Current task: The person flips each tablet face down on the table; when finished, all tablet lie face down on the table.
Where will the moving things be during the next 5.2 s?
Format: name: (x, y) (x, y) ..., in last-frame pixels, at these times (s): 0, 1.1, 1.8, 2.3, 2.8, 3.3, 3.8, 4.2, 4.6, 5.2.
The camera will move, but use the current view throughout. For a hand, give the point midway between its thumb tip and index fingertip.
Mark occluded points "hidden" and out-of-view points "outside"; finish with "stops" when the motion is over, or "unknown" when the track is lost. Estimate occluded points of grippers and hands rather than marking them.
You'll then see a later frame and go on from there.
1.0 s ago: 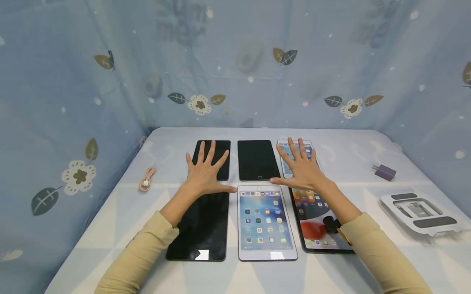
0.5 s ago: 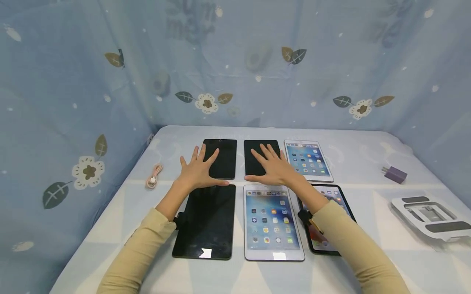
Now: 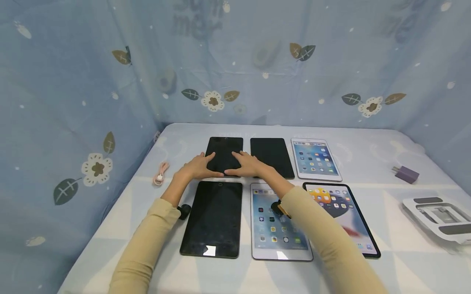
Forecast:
small tablet with black screen and gray back: (224, 156) (223, 156) (223, 149) (226, 150) (225, 150) (229, 148) (231, 147) (226, 145) (222, 146) (217, 147)
left hand: (216, 164) (209, 168) (214, 166) (218, 165) (225, 158) (232, 159) (231, 154) (221, 147) (213, 142) (202, 145)
right hand: (228, 161) (236, 160) (237, 152) (237, 148) (234, 145) (236, 144) (233, 143) (224, 158) (221, 164) (218, 169)

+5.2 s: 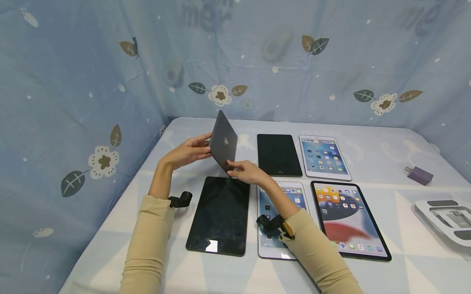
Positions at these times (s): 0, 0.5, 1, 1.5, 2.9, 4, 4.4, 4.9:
small tablet with black screen and gray back: (224, 143) (224, 146) (228, 148) (230, 153) stops
left hand: (209, 141) (206, 148) (209, 155) (214, 165) (266, 171) (268, 169) stops
right hand: (225, 166) (227, 166) (233, 168) (234, 170) (289, 160) (293, 167) (295, 159) (295, 155)

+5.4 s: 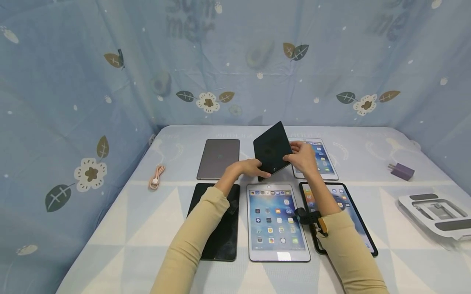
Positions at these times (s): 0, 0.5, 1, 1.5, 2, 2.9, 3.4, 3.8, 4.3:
small tablet with black screen and gray back: (273, 149) (266, 148) (263, 147) (257, 146) (254, 147) (248, 151) (253, 153) (257, 155) (261, 156)
left hand: (264, 170) (264, 162) (265, 151) (258, 140) (251, 135) (238, 146) (240, 155) (242, 156) (247, 166)
right hand: (285, 149) (275, 139) (270, 140) (260, 148) (255, 155) (251, 165) (258, 167) (263, 168) (267, 169)

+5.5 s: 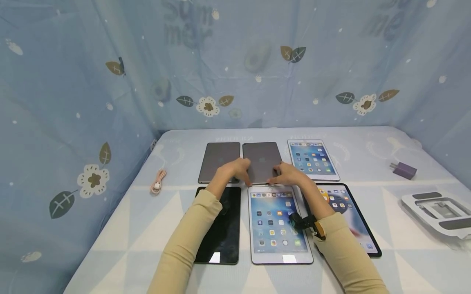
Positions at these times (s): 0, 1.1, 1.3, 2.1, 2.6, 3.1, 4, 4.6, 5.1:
white tablet with gold back: (312, 159) (312, 159) (312, 159) (312, 158) (312, 157) (313, 154) (322, 148) (317, 147) (312, 148)
left hand: (249, 177) (277, 170) (288, 172) (300, 179) (299, 178) (299, 177) (312, 179) (317, 169) (317, 146)
right hand: (269, 174) (288, 167) (298, 166) (322, 168) (328, 166) (335, 159) (338, 142) (329, 142) (317, 151)

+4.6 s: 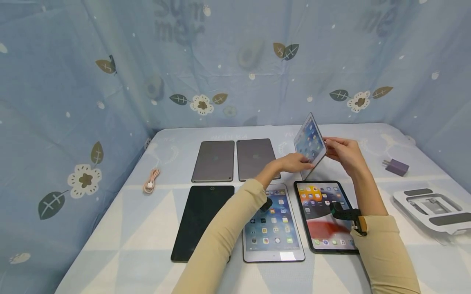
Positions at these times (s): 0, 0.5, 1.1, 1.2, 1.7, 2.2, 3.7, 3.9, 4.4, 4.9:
white tablet with gold back: (310, 145) (304, 146) (299, 145) (298, 146) (293, 147) (291, 148) (301, 156) stops
left hand: (310, 167) (310, 144) (303, 142) (301, 143) (292, 143) (288, 146) (290, 172) (287, 173) (286, 174) (254, 167)
right hand: (322, 140) (310, 149) (301, 156) (299, 157) (295, 159) (295, 161) (310, 173) (310, 173) (310, 163) (280, 159)

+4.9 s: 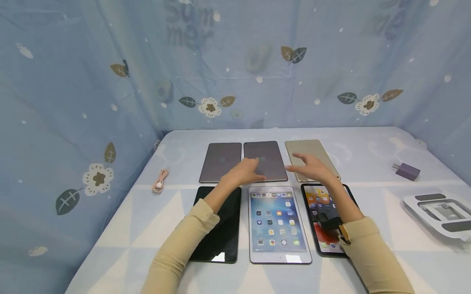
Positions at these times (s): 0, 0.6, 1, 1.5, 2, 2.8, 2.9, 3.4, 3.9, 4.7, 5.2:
black tablet with dark screen: (212, 223) (212, 223) (212, 223) (211, 222) (211, 217) (210, 213) (210, 213) (211, 213) (213, 212) (226, 210) (231, 211)
left hand: (261, 169) (219, 190) (209, 198) (209, 201) (209, 196) (204, 194) (203, 195) (209, 196) (206, 199) (227, 195) (232, 195)
right hand: (287, 161) (238, 174) (230, 185) (234, 197) (234, 195) (232, 180) (231, 180) (228, 178) (229, 173) (232, 168) (233, 168)

